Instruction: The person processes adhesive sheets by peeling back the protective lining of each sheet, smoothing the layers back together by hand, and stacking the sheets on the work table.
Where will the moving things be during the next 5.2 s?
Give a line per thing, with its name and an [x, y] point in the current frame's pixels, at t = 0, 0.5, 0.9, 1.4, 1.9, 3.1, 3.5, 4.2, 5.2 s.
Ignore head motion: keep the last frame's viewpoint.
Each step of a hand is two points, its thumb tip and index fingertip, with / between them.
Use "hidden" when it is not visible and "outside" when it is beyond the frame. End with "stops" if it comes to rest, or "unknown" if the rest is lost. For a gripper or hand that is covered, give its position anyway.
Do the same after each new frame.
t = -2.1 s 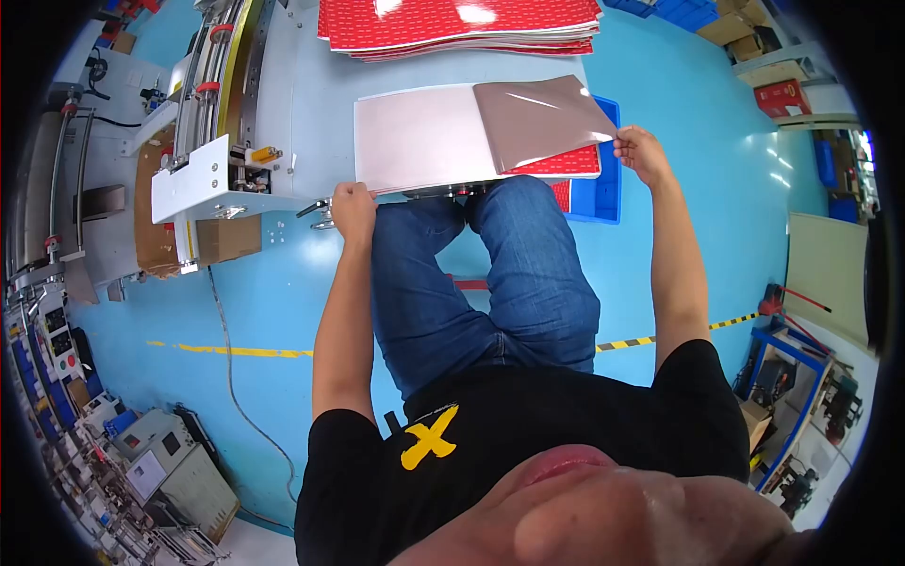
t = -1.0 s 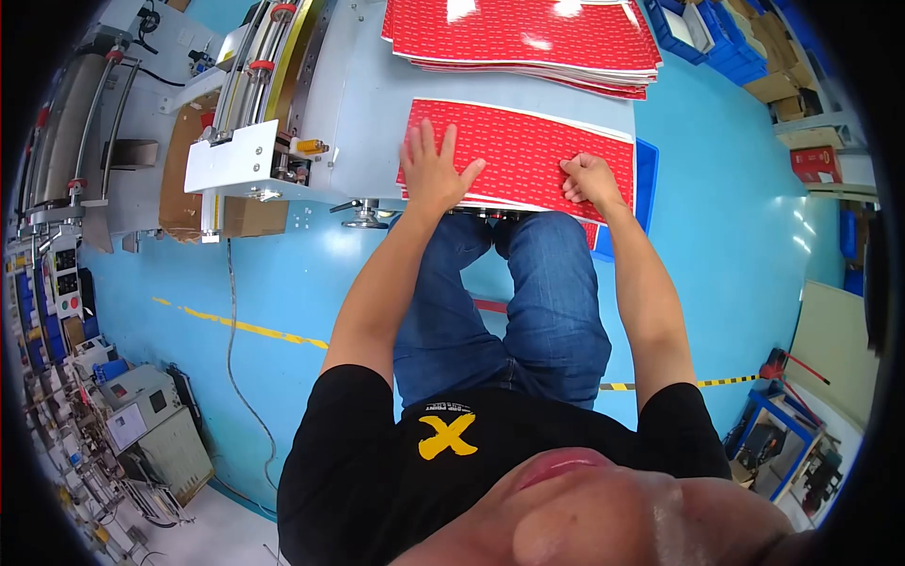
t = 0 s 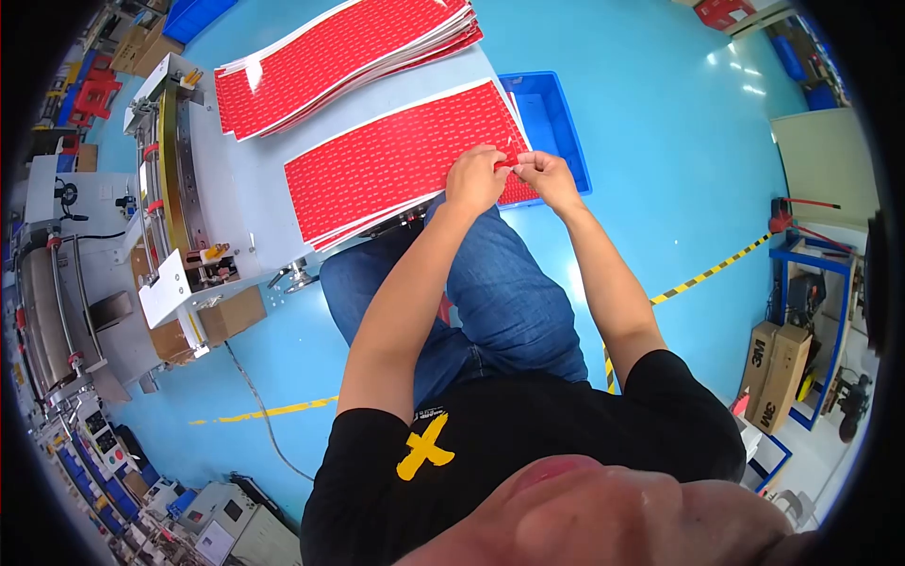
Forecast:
red adhesive sheet: [404, 161] [404, 160] [415, 149] [397, 159] [384, 164] [384, 164] [384, 164] hidden hidden
red adhesive sheet: [344, 54] [344, 54] [344, 54] [344, 54] [344, 54] [344, 54] [365, 98] [411, 155] [396, 163]
left hand: [507, 169]/[501, 156] [508, 163]/[498, 159] [334, 157]/[344, 147] [324, 158]/[363, 139] [376, 187]/[359, 166] [272, 132]/[268, 117] [317, 207]/[324, 197] [329, 246]/[333, 244] [313, 256]/[320, 260]
right hand: [517, 166]/[515, 162] [512, 162]/[510, 162] [537, 156]/[534, 156] [535, 152]/[533, 152] [553, 137]/[548, 133] [452, 133]/[459, 98] [484, 118]/[490, 97] [338, 239]/[335, 226] [449, 127]/[448, 134]

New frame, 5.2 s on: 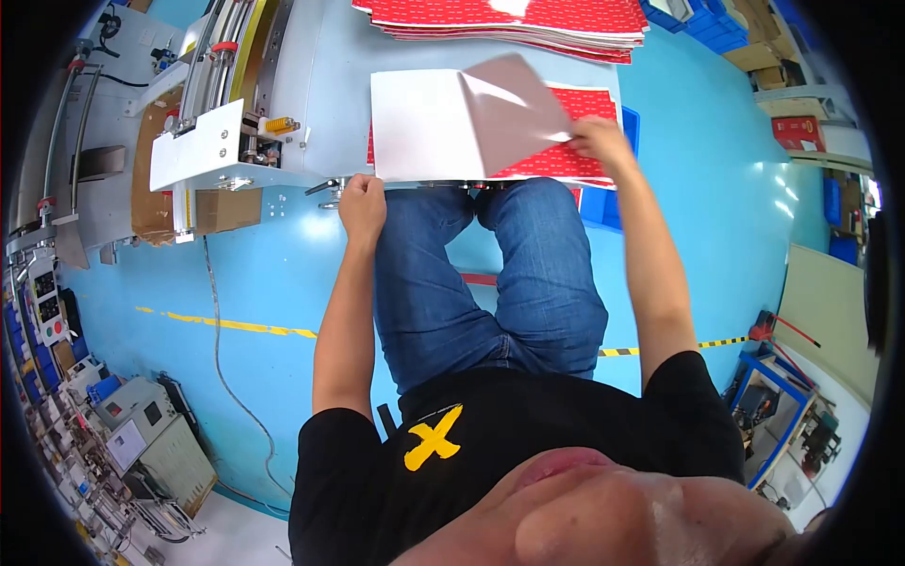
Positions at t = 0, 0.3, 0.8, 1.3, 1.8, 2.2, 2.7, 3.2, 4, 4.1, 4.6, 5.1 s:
red adhesive sheet: [488, 127] [500, 125] [500, 121] [504, 124] [504, 124] [508, 126] [517, 127] [526, 124] stops
left hand: [374, 180]/[377, 187] [374, 167]/[372, 170] [540, 186]/[534, 155] [462, 133]/[438, 94] [460, 124]/[430, 92] [610, 174]/[607, 162] [621, 175]/[614, 168] [425, 105]/[434, 105] [565, 153]/[558, 144] [516, 148]/[505, 121] [457, 128]/[435, 91] [465, 56]/[464, 21]
right hand: [576, 124]/[569, 129] [643, 143]/[638, 145] [449, 148]/[438, 139] [535, 131]/[532, 125] [633, 169]/[632, 168] [621, 182]/[615, 181] [619, 178]/[613, 177] [629, 182]/[626, 181] [633, 186]/[630, 181] [642, 188]/[640, 182] [535, 136]/[549, 100] [578, 139]/[599, 111]

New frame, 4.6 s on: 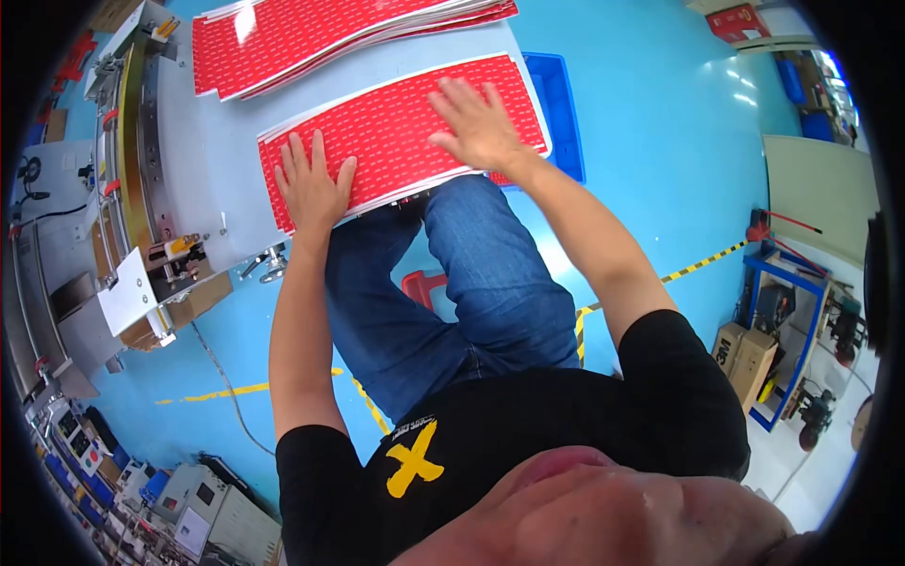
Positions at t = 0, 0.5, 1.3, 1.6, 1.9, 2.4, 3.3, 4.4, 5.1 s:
red adhesive sheet: [353, 27] [353, 27] [401, 136] [391, 127] [388, 130] [390, 129] [395, 145] [407, 144] [412, 136]
left hand: [351, 161]/[315, 133] [319, 92]/[299, 59] [358, 224]/[355, 213] [299, 218]/[290, 219] [310, 223]/[309, 220] [312, 229]/[314, 228] [440, 193]/[433, 170] [416, 156]/[393, 109] [512, 135]/[501, 121]
right hand: [432, 137]/[435, 92] [483, 120]/[497, 80] [542, 143]/[558, 127] [451, 132]/[454, 114] [319, 213]/[321, 199] [341, 193]/[344, 194] [359, 186]/[349, 166] [500, 119]/[503, 110] [543, 142]/[537, 144]

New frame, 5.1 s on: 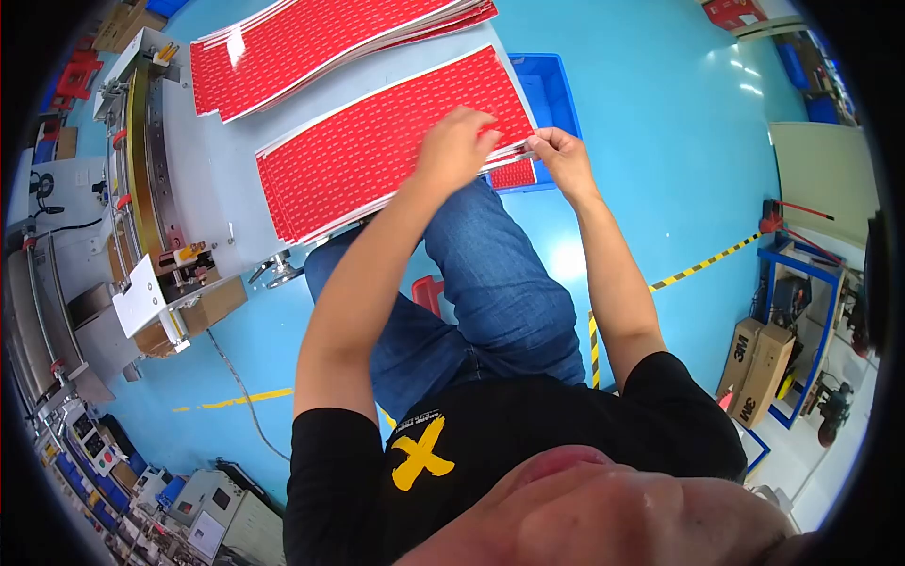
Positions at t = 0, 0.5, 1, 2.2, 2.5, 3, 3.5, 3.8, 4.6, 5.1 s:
red adhesive sheet: [402, 141] [395, 141] [408, 139] [394, 147] [394, 147] [414, 138] [422, 131] [431, 123] [449, 122] [559, 187]
left hand: [496, 134]/[485, 121] [511, 132]/[505, 131] [280, 180]/[290, 167] [337, 164]/[304, 142] [295, 174]/[255, 175] [339, 200]/[304, 186] [347, 199]/[309, 182] [312, 171]/[282, 170] [315, 138]/[318, 131] [492, 89]/[489, 102]
right hand: [531, 138]/[526, 141] [524, 138]/[516, 138] [540, 136]/[533, 135] [436, 134]/[439, 92] [474, 120]/[486, 81] [517, 95]/[518, 92] [520, 91]/[518, 89] [542, 87]/[541, 69] [593, 100]/[587, 87] [648, 268]/[644, 248]

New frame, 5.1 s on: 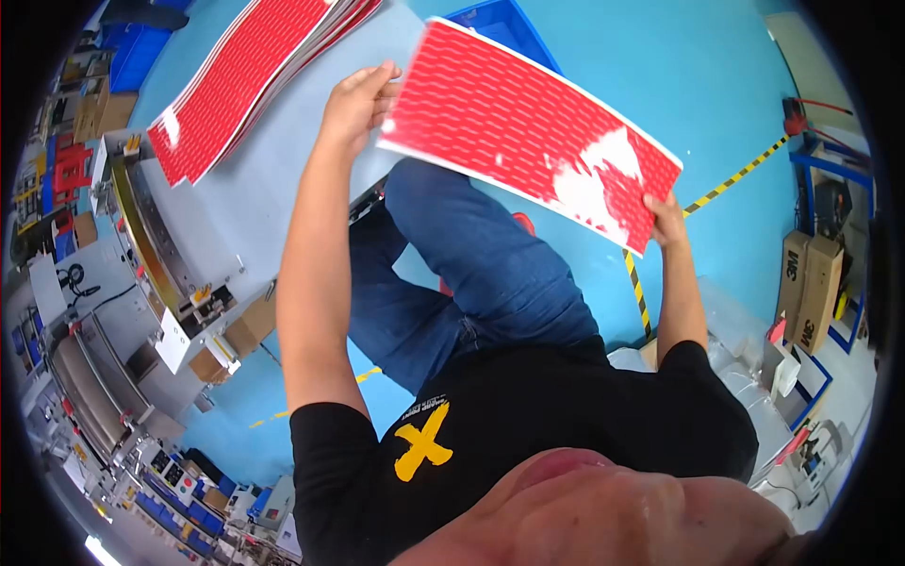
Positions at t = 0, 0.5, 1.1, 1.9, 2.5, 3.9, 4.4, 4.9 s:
red adhesive sheet: [530, 130] [557, 87] [487, 74] [491, 97] stops
left hand: [390, 67]/[399, 79] [449, 161]/[445, 154] [443, 161]/[443, 155] [452, 158]/[451, 154] [454, 174]/[451, 169] unknown
right hand: [645, 196]/[640, 173] [583, 107]/[586, 98] [507, 103]/[515, 101] [499, 147]/[498, 147] [525, 183]/[521, 182] [423, 199]/[419, 185] [415, 206]/[407, 195] [434, 215]/[427, 207]

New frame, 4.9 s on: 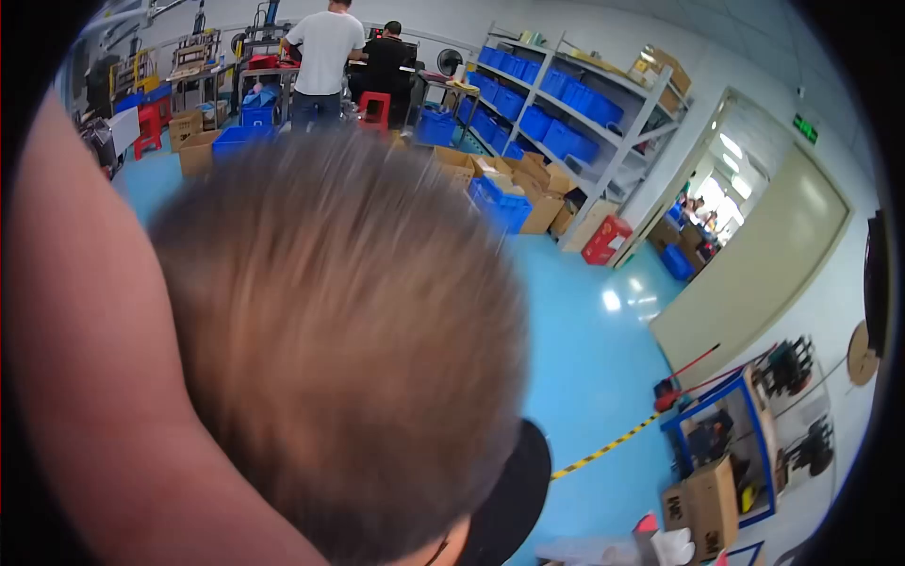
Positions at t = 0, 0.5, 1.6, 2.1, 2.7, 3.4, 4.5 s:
red adhesive sheet: [325, 235] [325, 235] [325, 235] [325, 235] [325, 235] [324, 238] [329, 305]
left hand: [360, 332]/[379, 283] [349, 287]/[367, 247] [320, 244]/[331, 219] [192, 124]/[186, 79] [266, 245]/[257, 256] [268, 248]/[265, 255] [267, 322]/[269, 326]
right hand: [359, 350]/[357, 347] [356, 337]/[356, 335] [357, 337]/[356, 335] [354, 338]/[354, 336] [338, 331]/[338, 330] [338, 328]/[338, 327] [320, 317]/[320, 312]

